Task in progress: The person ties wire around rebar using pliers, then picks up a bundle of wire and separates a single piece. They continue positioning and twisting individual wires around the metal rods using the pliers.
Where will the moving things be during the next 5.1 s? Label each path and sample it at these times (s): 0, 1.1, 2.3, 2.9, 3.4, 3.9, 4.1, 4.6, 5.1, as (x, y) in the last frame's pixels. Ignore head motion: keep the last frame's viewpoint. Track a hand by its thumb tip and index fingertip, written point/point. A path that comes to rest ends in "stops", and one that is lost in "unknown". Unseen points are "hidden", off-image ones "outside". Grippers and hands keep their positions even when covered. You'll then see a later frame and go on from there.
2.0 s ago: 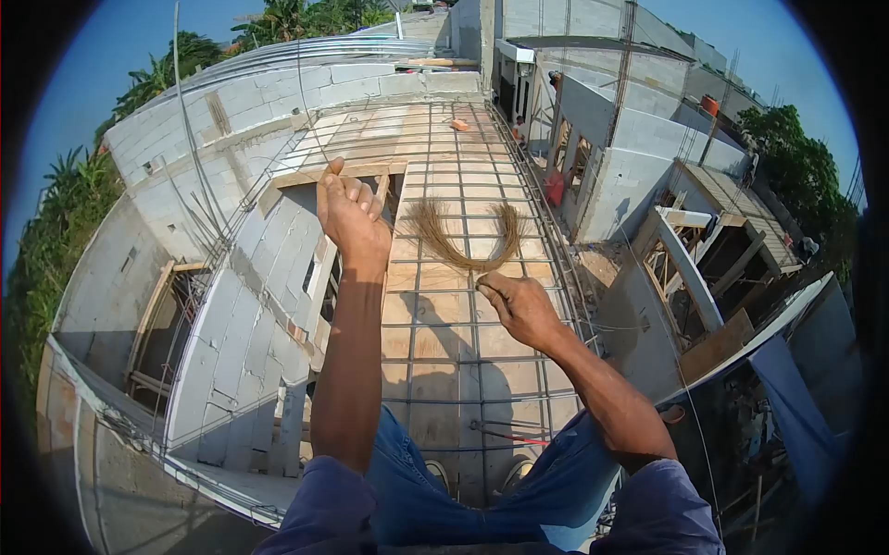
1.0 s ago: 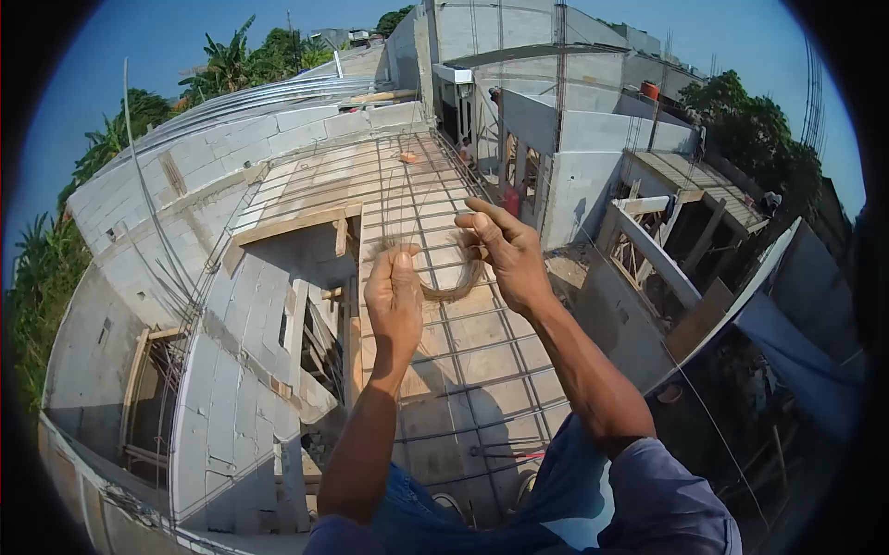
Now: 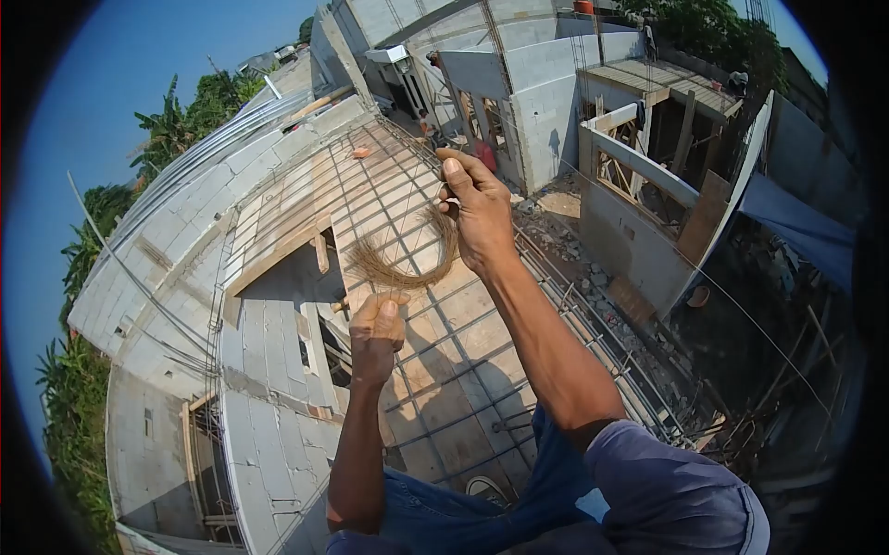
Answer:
thin length of tie wire: (417, 236) (377, 260) (330, 333) (350, 346) (388, 353) (415, 331) (424, 403) (443, 302) (436, 306)
left hand: (386, 304)/(404, 304) (367, 282)/(399, 287) (204, 364)/(201, 359) (214, 357)/(210, 349) (214, 375)/(210, 369) (234, 347)/(230, 344) (244, 351)/(242, 350) (244, 347)/(244, 349) (236, 348)/(246, 347)

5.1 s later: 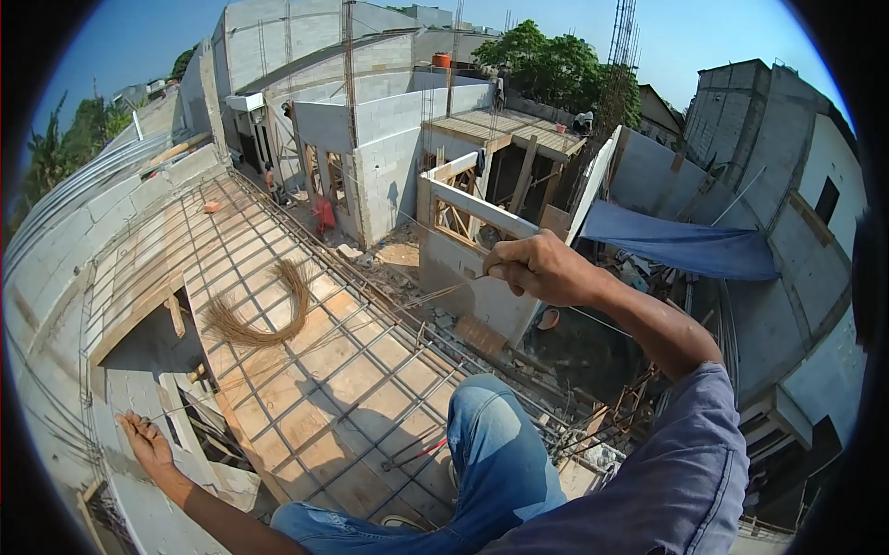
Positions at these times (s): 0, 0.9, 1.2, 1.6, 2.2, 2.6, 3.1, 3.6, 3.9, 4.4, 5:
thin length of tie wire: (313, 347) (323, 404) (308, 360) (316, 338) (332, 454) (315, 423) (339, 455) (314, 374) (349, 440) (321, 349) (324, 413)
left hand: (118, 417)/(128, 415) (116, 425)/(126, 424) (119, 432)/(128, 429) (123, 430)/(132, 426) (134, 433)/(129, 419) (129, 430)/(126, 415) (130, 436)/(128, 422) (133, 435)/(132, 424) (140, 437)/(137, 427) (143, 431)/(140, 420) (135, 432)/(135, 425)
right hand: (501, 293)/(490, 299) (507, 313)/(504, 308) (507, 290)/(495, 293) (513, 275)/(503, 280) (515, 374)/(507, 372) (515, 352)/(506, 353) (519, 364)/(508, 365) (512, 294)/(496, 289) (550, 375)/(533, 383) (517, 297)/(505, 288) (524, 323)/(511, 323)

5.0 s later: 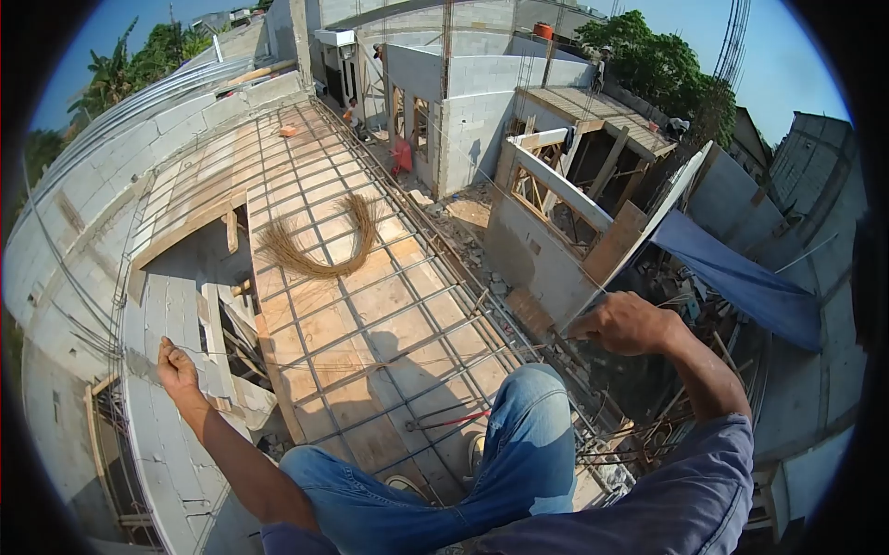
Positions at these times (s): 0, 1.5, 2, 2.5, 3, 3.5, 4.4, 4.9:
thin length of tie wire: (368, 366) (457, 212) (437, 165) (289, 323) (279, 366) (270, 337) (256, 341) (260, 345)
left hand: (161, 345)/(163, 337) (363, 284)/(353, 254) (358, 289)/(371, 285) (212, 278)/(224, 257) (156, 329)/(159, 312) (165, 328)/(167, 329) (148, 341)/(152, 331) (136, 342)/(135, 327)
right hand: (599, 325)/(586, 321) (615, 203)/(608, 209) (614, 153)/(582, 128) (384, 354)/(383, 362) (361, 392)/(376, 401) (358, 321)/(365, 320) (350, 327)/(360, 324) (377, 338)/(376, 335)

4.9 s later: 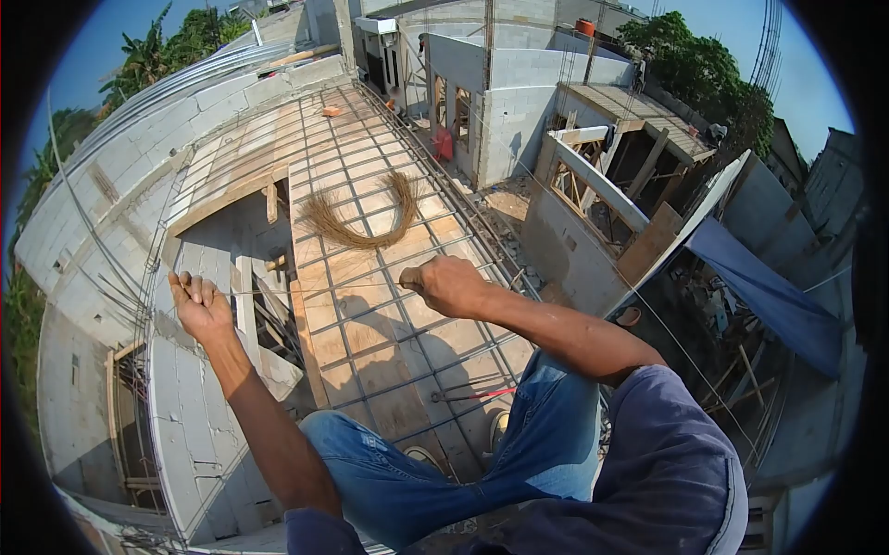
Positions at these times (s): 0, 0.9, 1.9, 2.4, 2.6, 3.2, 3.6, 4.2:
thin length of tie wire: (299, 291) (297, 276) (336, 326) (342, 328) (325, 389) (345, 340) (349, 344) (342, 390)
left hand: (171, 285)/(172, 271) (154, 271)/(153, 258) (203, 303)/(207, 291) (198, 300)/(201, 291) (199, 300)/(203, 293) (195, 316)/(199, 309) (193, 325)/(196, 316) (182, 325)/(190, 319)
right hand: (415, 292)/(414, 290) (433, 265)/(430, 288) (449, 339)/(450, 357) (456, 329)/(458, 342) (454, 413)/(463, 417) (476, 340)/(478, 352) (490, 344)/(485, 352) (496, 381)/(498, 383)

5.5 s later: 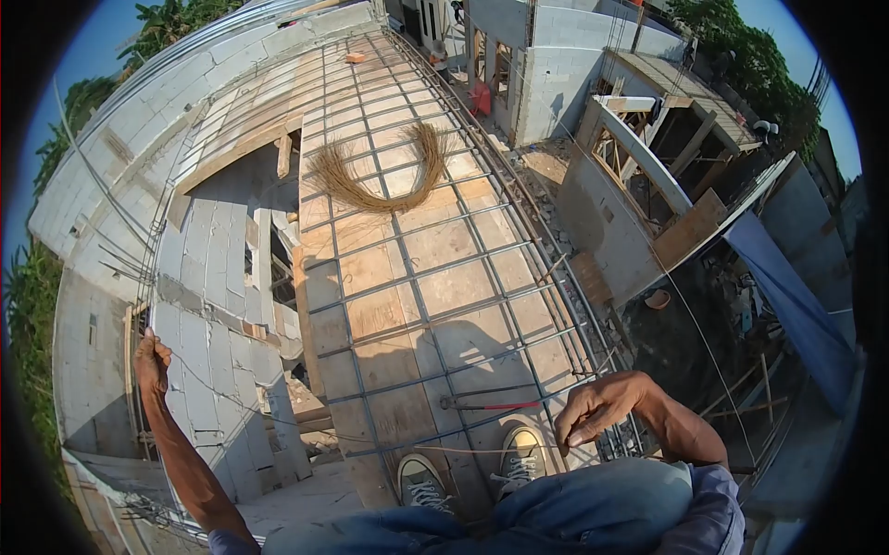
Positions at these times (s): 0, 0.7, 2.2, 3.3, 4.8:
thin length of tie wire: (347, 438) (349, 363) (368, 365) (332, 442) (341, 418)
left hand: (148, 330)/(156, 340) (140, 329)/(151, 345) (140, 334)/(148, 342) (126, 343)/(133, 356) (143, 362)/(147, 375)
right hand: (572, 429)/(563, 431) (559, 363)/(553, 367) (607, 373)/(595, 387) (560, 444)/(551, 451) (554, 398)/(549, 402)

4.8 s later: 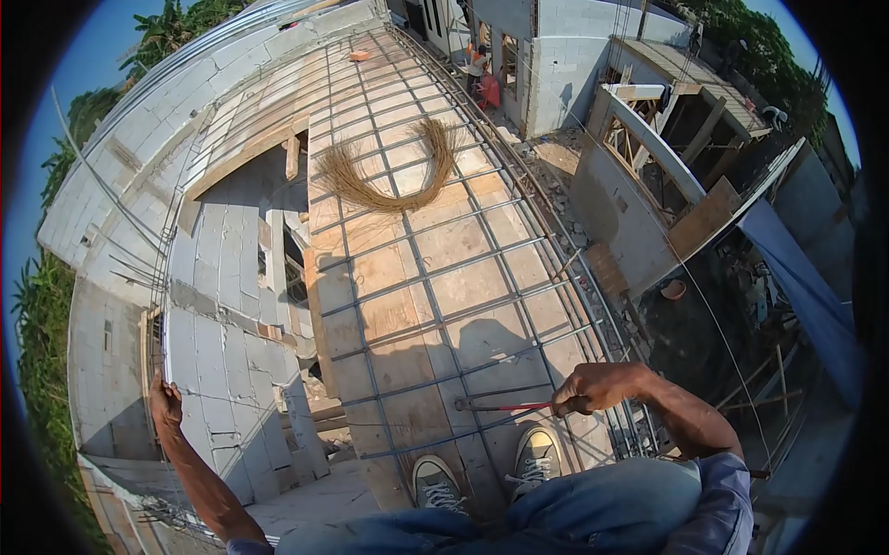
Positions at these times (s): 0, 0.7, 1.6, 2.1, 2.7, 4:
thin length of tie wire: (354, 423) (358, 425) (355, 398) (362, 395) (353, 418) (355, 434)
left hand: (156, 370)/(161, 383) (155, 381)/(162, 391) (160, 403)/(173, 399) (194, 397)/(199, 385) (193, 420)/(201, 411) (213, 407)/(220, 392)
right hand: (568, 402)/(563, 405) (570, 413)/(566, 419) (559, 418)/(552, 422) (535, 431)/(532, 439) (522, 427)/(517, 431) (505, 431)/(501, 432)

